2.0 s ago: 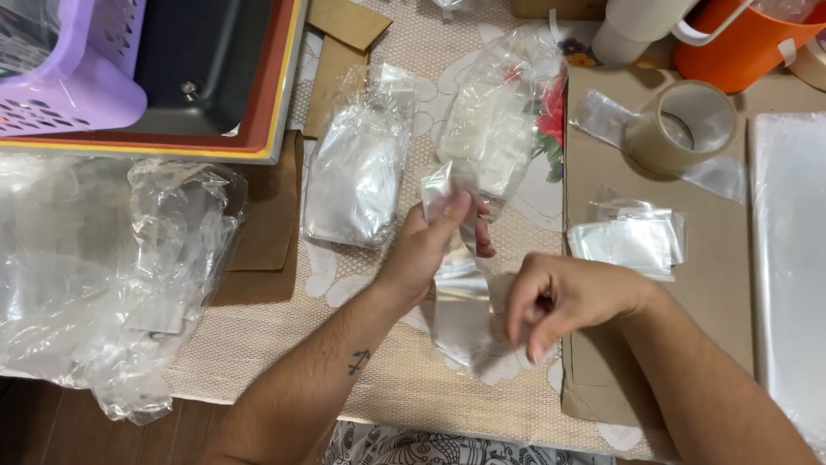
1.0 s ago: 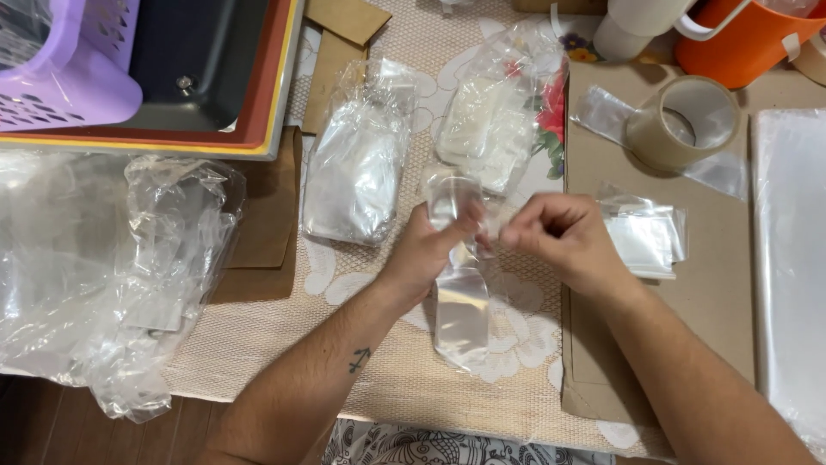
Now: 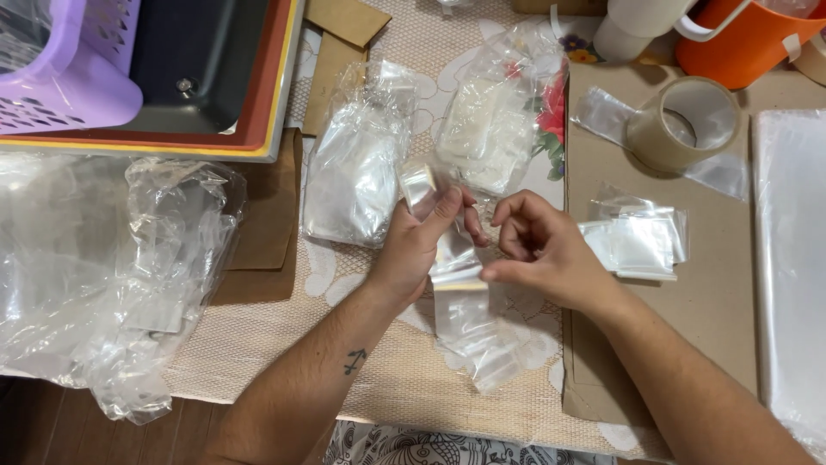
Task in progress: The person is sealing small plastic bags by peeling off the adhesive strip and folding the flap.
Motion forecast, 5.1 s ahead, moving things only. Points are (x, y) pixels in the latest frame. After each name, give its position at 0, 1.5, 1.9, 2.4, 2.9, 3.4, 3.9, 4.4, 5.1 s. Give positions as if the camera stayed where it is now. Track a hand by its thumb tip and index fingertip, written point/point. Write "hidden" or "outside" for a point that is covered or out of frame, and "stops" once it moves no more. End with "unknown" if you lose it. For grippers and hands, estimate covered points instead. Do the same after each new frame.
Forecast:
stack of long narrow clear bags: (456, 269) (464, 259) (416, 223) (423, 239) (435, 273) (442, 295) (443, 278) (454, 273) (506, 268)
left hand: (460, 186)/(476, 205) (436, 175)/(459, 192) (372, 151)/(403, 159) (393, 152)/(423, 168) (444, 177)/(467, 195) (421, 171)/(499, 209) (457, 197)/(479, 192) (460, 196)/(483, 190) (463, 204)/(469, 187)
right hand: (481, 279)/(494, 232) (449, 260)/(461, 271) (484, 278)/(474, 256) (529, 304)/(531, 291) (538, 336)/(546, 345) (450, 231)/(448, 223) (464, 217)/(484, 178) (450, 265)/(464, 268) (509, 260)/(505, 273)

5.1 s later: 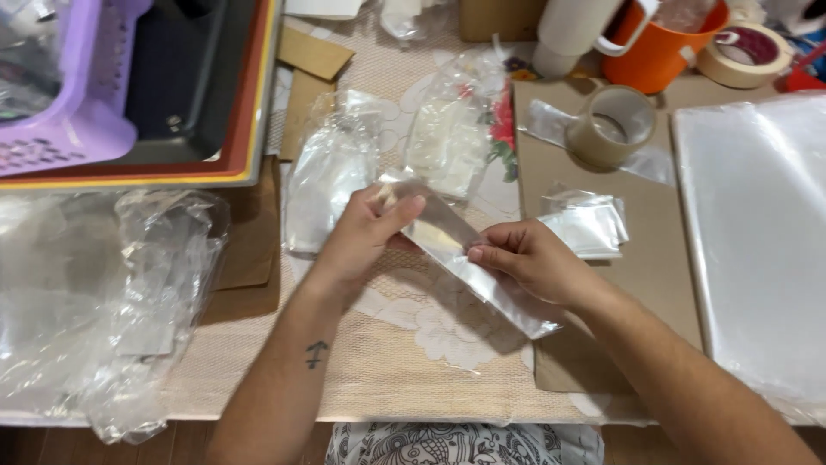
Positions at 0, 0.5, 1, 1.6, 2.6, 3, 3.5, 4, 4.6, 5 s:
stack of long narrow clear bags: (462, 254) (484, 223) (514, 124) (655, 118) (620, 145) stops
brown packing tape roll: (610, 125) (610, 125) (613, 120) outside (635, 110) stops
stack of small square clear bags: (592, 225) (592, 225) (592, 225) (592, 225) (592, 225) (581, 221) (599, 160) (551, 189) (570, 199) (588, 222)
single small clear bag: hidden hidden hidden hidden hidden hidden hidden hidden (513, 241) (436, 231)
left hand: (425, 206)/(430, 192) (430, 164)/(439, 164) (468, 48)/(465, 76) (583, 91)/(578, 72) (585, 202)/(597, 162) (546, 249)/(545, 236) (582, 233)/(562, 185) (510, 253)/(506, 187) (536, 274)/(542, 225) (424, 223)/(438, 213)
right hand: (472, 254)/(471, 267) (534, 246)/(522, 247) (593, 162)/(608, 150) (816, 52)/(825, 38) (621, 237)/(625, 212) (605, 254)/(598, 239) (610, 194)/(602, 186) (577, 209)/(555, 198) (582, 223)/(565, 208) (607, 241)/(584, 224)

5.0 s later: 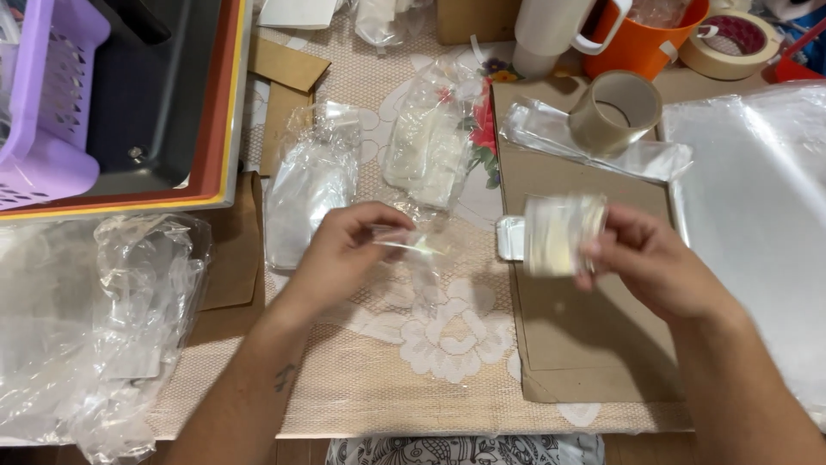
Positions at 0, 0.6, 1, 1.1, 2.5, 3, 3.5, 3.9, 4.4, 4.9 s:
stack of small square clear bags: (564, 235) (546, 273) (533, 302) (533, 302) (553, 309) (574, 331) stops
stack of rectangular clear bags: (514, 239) (514, 239) (514, 239) (514, 239) (514, 239) (514, 239) (514, 239) (559, 243) (555, 231) (459, 218)
single wide clear bag: hidden (571, 206) (571, 206) (571, 206) (571, 206) (571, 206) (571, 206) (571, 206) (592, 213) (508, 208)
single small clear bag: (413, 248) (446, 319) (435, 267) (448, 258) (419, 268) (412, 258) hidden hidden hidden hidden
left hand: (401, 240)/(414, 230) (460, 271)/(476, 299) (410, 270)/(412, 258) (389, 244)/(391, 234) (426, 232)/(436, 224) (429, 237)/(440, 228) (449, 245)/(451, 199) (520, 250)/(516, 239) (514, 234)/(506, 188) (458, 188)/(488, 184)
right hand: (584, 253)/(562, 236) (461, 344)/(463, 258) (501, 245)/(497, 241) (509, 247)/(501, 244) (557, 336)/(546, 296) (567, 310)/(570, 281) (620, 249)/(615, 252) (588, 241)/(590, 238) (556, 245)/(560, 229) (499, 183)/(484, 212)

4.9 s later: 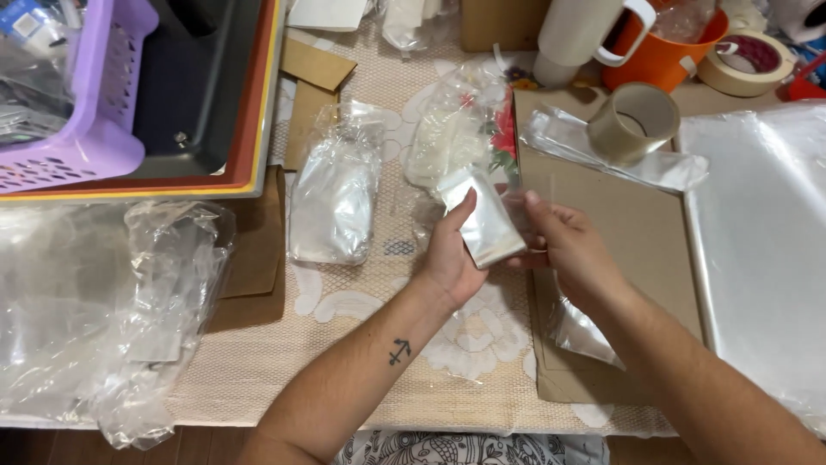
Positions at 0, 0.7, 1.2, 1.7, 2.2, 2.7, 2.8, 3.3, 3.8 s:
stack of rectangular clear bags: (480, 217) (494, 227) (484, 231) (500, 233) (505, 254) (505, 251) (487, 249) (449, 241) (451, 243)
single wide clear bag: (527, 211) (636, 206) stops
left hand: (479, 189)/(506, 187) (501, 211)/(519, 203) (487, 197)/(513, 192) (528, 224)/(533, 199) (519, 212)/(512, 186) (524, 231)/(543, 235) (503, 220)/(533, 231) (473, 232)/(489, 237) (492, 246)/(485, 237)
right hand: (520, 186)/(502, 214) (579, 239)/(575, 216) (524, 261)/(539, 257) (497, 260)/(499, 247) (501, 260)/(492, 263) (507, 258)/(498, 266) (490, 255)/(482, 262) (494, 225)/(502, 238) (492, 237)/(495, 246)

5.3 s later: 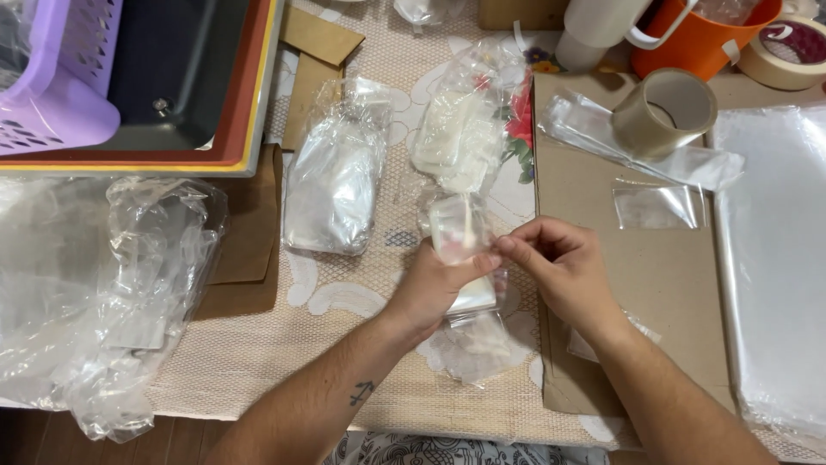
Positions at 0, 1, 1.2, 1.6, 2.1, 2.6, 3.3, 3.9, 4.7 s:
stack of rectangular clear bags: (462, 256) (461, 257) (462, 258) (455, 251) (462, 257) (458, 256) (462, 259) (461, 261) (449, 243)
left hand: (509, 268)/(500, 240) (505, 255)/(498, 238) (508, 265)/(498, 240) (475, 223)/(488, 233) (494, 251)/(489, 241) (468, 229)/(485, 237) (480, 232)/(492, 244) (504, 265)/(496, 247) (395, 191)/(472, 213)
right hand: (489, 239)/(494, 244) (490, 247)/(496, 234) (488, 242)/(494, 245) (511, 233)/(508, 242) (488, 250)/(493, 229) (525, 343)/(517, 350) (495, 242)/(496, 251) (478, 239)/(484, 246) (475, 307)/(455, 282)

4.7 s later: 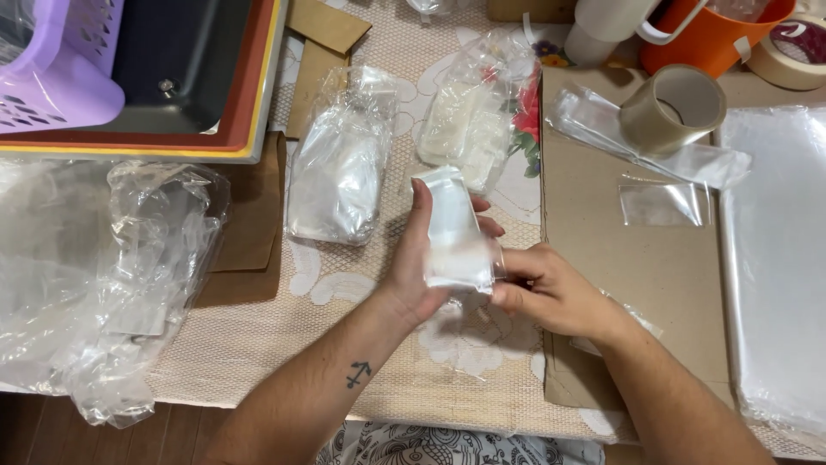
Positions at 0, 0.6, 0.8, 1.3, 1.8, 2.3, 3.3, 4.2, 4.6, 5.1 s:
stack of rectangular clear bags: (456, 232) (464, 239) (461, 238) (465, 242) (460, 240) (470, 246) (457, 242) (460, 241) (468, 246) (459, 246)
left hand: (403, 179)/(479, 203) (499, 244)/(492, 225) (475, 214)/(485, 223) (506, 246)/(495, 227) (480, 222)/(480, 213) (506, 250)/(497, 227) (460, 204)/(486, 216) (469, 215)/(484, 215) (508, 241)/(501, 231) (485, 223)/(487, 215)
right hand: (481, 298)/(460, 273) (506, 234)/(513, 217) (505, 240)/(505, 246) (500, 232)/(503, 230) (516, 237)/(511, 254) (494, 228)/(499, 233) (527, 302)/(527, 307) (506, 308)/(500, 308) (492, 224)/(496, 226) (540, 209)/(522, 209)

